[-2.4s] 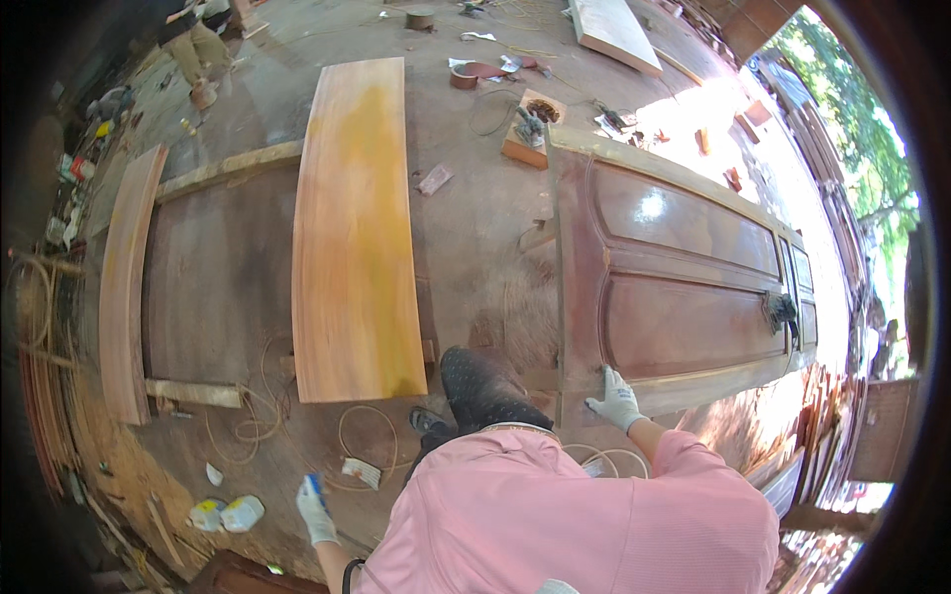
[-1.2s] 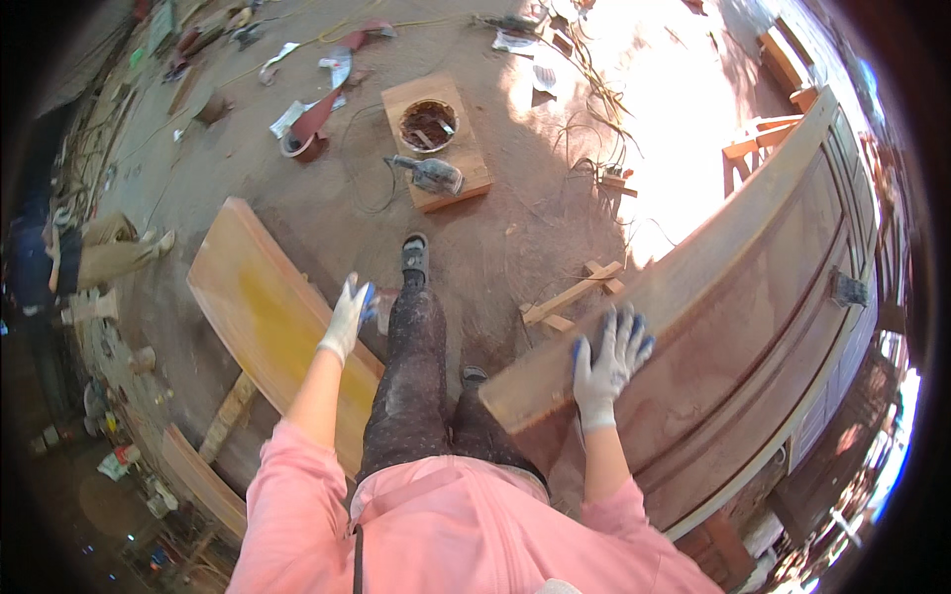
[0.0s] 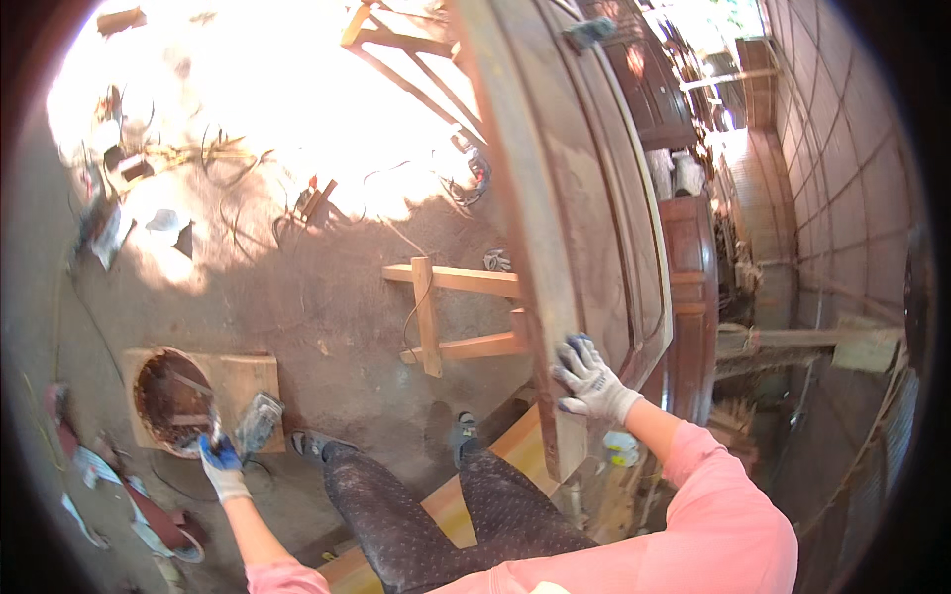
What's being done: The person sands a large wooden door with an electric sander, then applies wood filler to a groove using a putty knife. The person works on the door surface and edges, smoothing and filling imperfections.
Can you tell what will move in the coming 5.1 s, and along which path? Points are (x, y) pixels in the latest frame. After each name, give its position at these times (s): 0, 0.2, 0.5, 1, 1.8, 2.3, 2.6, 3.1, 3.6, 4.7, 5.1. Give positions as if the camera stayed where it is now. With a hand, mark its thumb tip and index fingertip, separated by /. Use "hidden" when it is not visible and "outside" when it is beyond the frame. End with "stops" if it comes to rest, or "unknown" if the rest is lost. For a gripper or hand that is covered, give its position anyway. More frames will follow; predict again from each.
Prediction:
round tub of brown wood filler: (175, 399) (192, 397) (452, 398) (664, 326) (695, 288) (717, 265) (722, 264) (695, 260) (660, 266) (672, 344) (673, 349)
narrow metal putty knife: (190, 383) (236, 393) (567, 400) (695, 343) (728, 294) (741, 269) (733, 265) (722, 251) (691, 191) (675, 311) (647, 339)
left hand: (201, 436)/(204, 432) (215, 456)/(221, 442) (412, 485)/(409, 458) (623, 368)/(620, 366) (675, 334)/(678, 315) (696, 305)/(701, 291) (699, 286)/(690, 273) (668, 280)/(659, 275) (631, 279)/(628, 277) (639, 320)/(632, 319) (630, 347)/(626, 356)
right hand: (560, 407)/(552, 368) (539, 398)/(528, 353) (562, 368)/(547, 351) (680, 430)/(676, 428) (708, 320)/(707, 310) (700, 282)/(702, 271) (704, 268)/(703, 256) (706, 250)/(704, 246) (691, 194)/(688, 190) (666, 303)/(660, 303) (635, 330)/(627, 331)

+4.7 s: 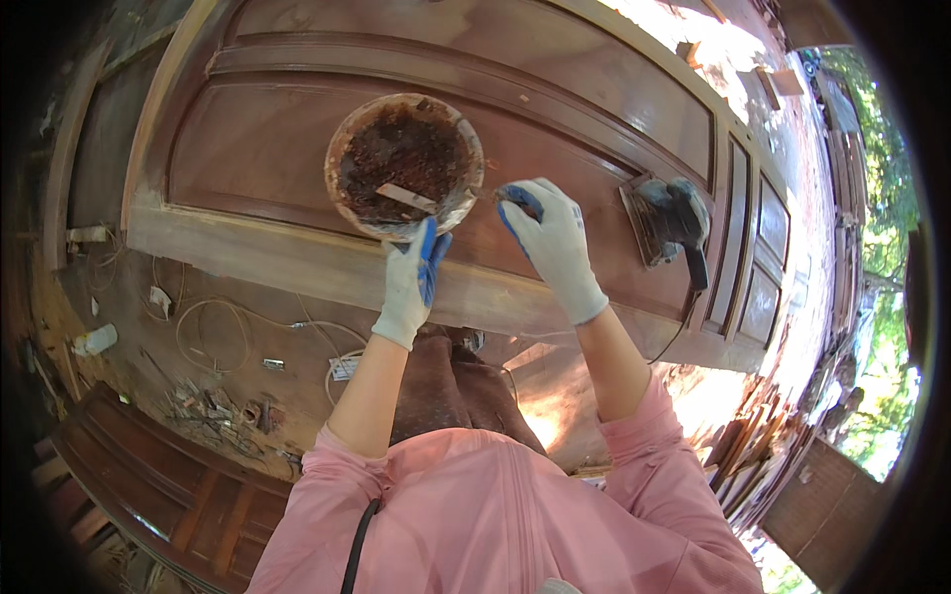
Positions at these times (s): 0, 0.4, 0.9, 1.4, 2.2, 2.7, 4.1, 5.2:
narrow metal putty knife: (501, 195) (445, 141) (451, 152) (442, 139) (437, 140) (443, 146) (644, 286) (562, 314)
left hand: (419, 226)/(423, 217) (346, 220)/(332, 204) (374, 215)/(354, 194) (381, 216)/(362, 193) (392, 215)/(369, 193) (395, 213)/(372, 191) (570, 317)/(538, 288) (484, 232)/(473, 219)
right hand: (508, 203)/(506, 193) (450, 147)/(452, 138) (458, 165)/(456, 164) (446, 146)/(450, 144) (445, 141)/(443, 138) (454, 141)/(450, 134) (650, 294)/(645, 282) (577, 322)/(567, 318)

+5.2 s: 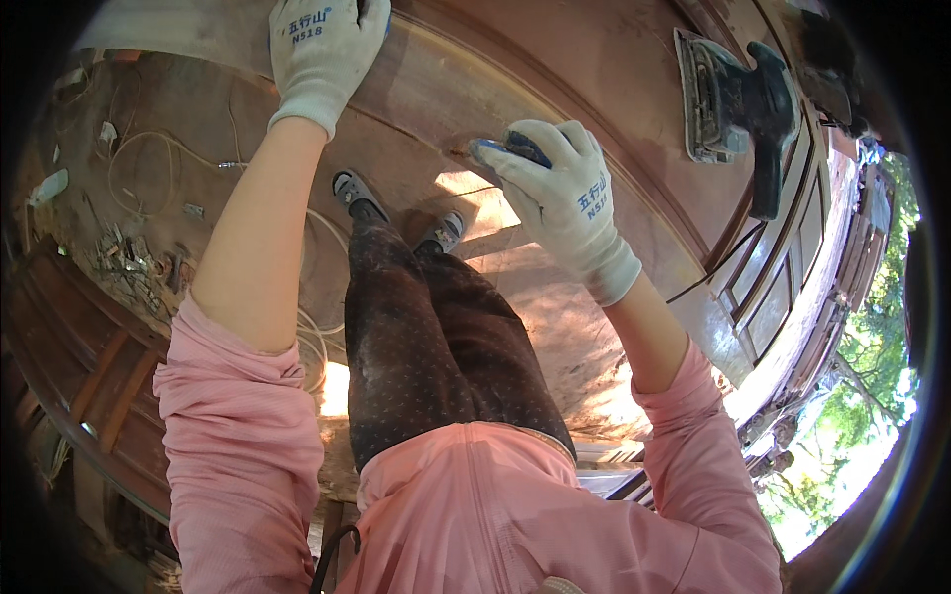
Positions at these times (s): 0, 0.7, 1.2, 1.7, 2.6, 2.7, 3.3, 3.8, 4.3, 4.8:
narrow metal putty knife: (475, 151) (490, 156) (530, 169) (502, 152) (536, 182) (538, 180) (528, 177) (546, 162) (534, 150) (522, 161)
left hand: outside outside outside outside (416, 53)/(422, 19) (411, 48)/(417, 15) (377, 38)/(378, 9) (392, 30)/(394, 2) (404, 23)/outside (413, 22)/outside
right hand: (502, 178)/(482, 159) (524, 188)/(500, 168) (552, 199)/(541, 187) (534, 180)/(516, 154) (564, 224)/(550, 200) (562, 220)/(548, 197) (546, 213)/(546, 183) (574, 195)/(563, 166) (569, 179)/(553, 152) (559, 193)/(543, 169)

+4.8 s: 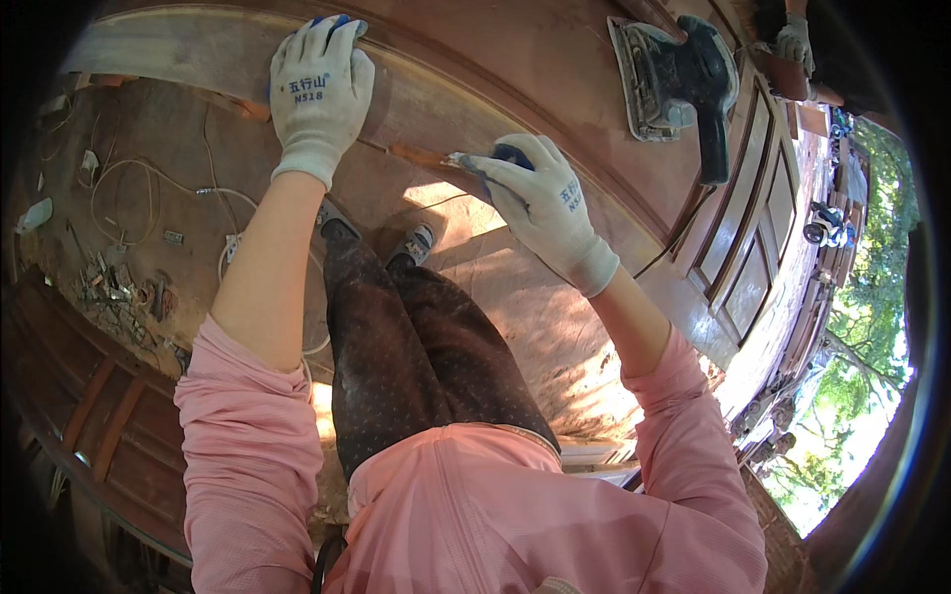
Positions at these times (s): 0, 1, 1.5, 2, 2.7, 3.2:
narrow metal putty knife: (455, 160) (543, 191) (566, 207) (520, 202) (531, 204) (549, 213)
left hand: (356, 50)/(353, 24) (363, 51)/(364, 26) (377, 47)/(372, 33) (392, 50)/(388, 36) (404, 54)/(401, 41) (411, 54)/(405, 38)
right hand: (491, 186)/(474, 165) (566, 217)/(551, 197) (567, 233)/(572, 211) (511, 231)/(523, 211) (517, 228)/(536, 207) (545, 232)/(557, 216)

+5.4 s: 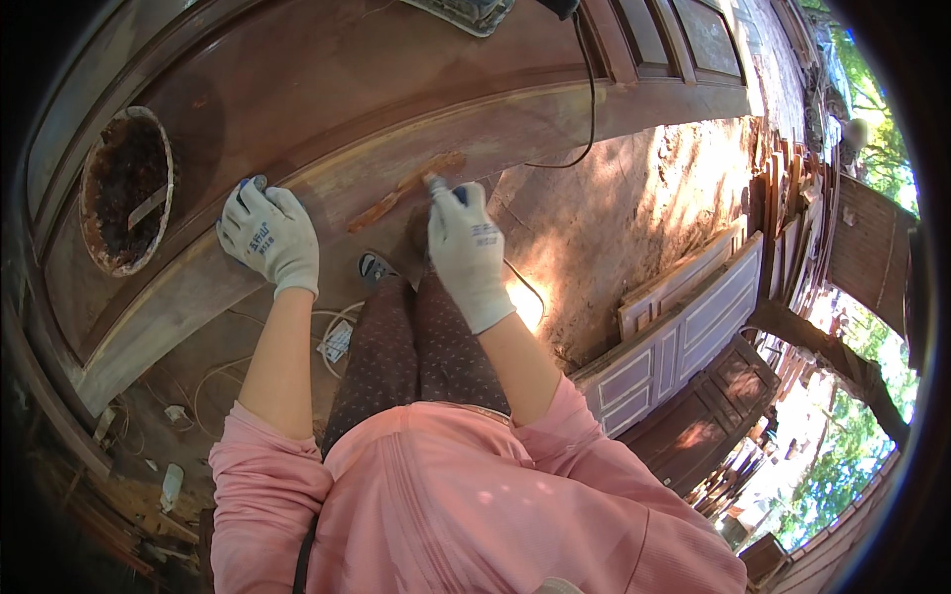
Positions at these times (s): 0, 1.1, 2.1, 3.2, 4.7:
narrow metal putty knife: (432, 181) (408, 205) (413, 187) (410, 190) (402, 206)
right hand: (437, 209)/(433, 185) (419, 231)/(413, 204) (416, 215)/(414, 186) (424, 214)/(416, 185) (417, 222)/(420, 195)

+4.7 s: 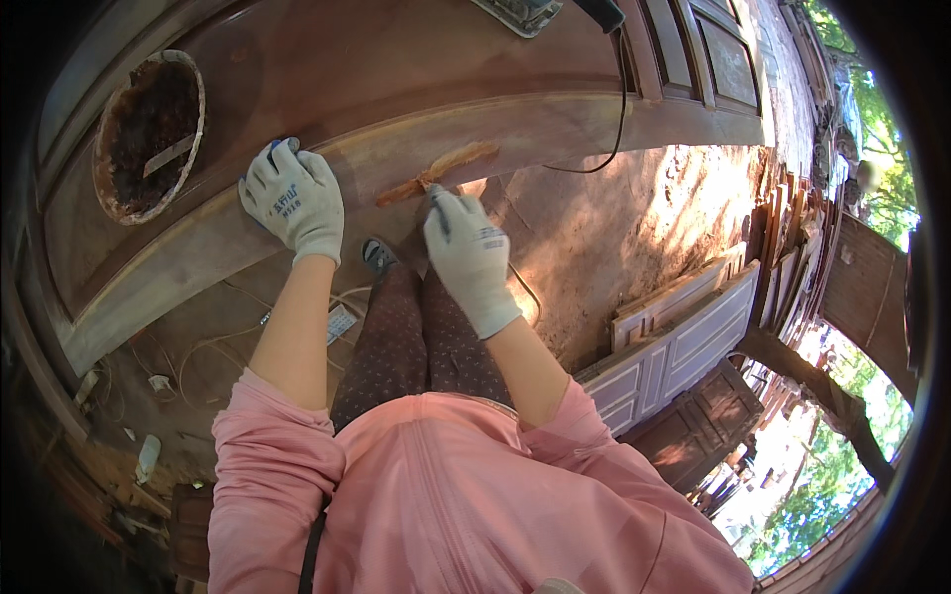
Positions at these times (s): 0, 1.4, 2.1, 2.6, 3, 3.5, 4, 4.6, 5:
narrow metal putty knife: (429, 189) (424, 193) (401, 209) (385, 230) (380, 223) (452, 180) (405, 198) (400, 209) (418, 194)
right hand: (442, 207)/(447, 180) (431, 212)/(432, 191) (399, 235)/(402, 211) (392, 244)/(396, 220) (385, 247)/(384, 224) (446, 202)/(450, 178) (407, 226)/(410, 202) (411, 233)/(416, 206) (426, 213)/(430, 193)

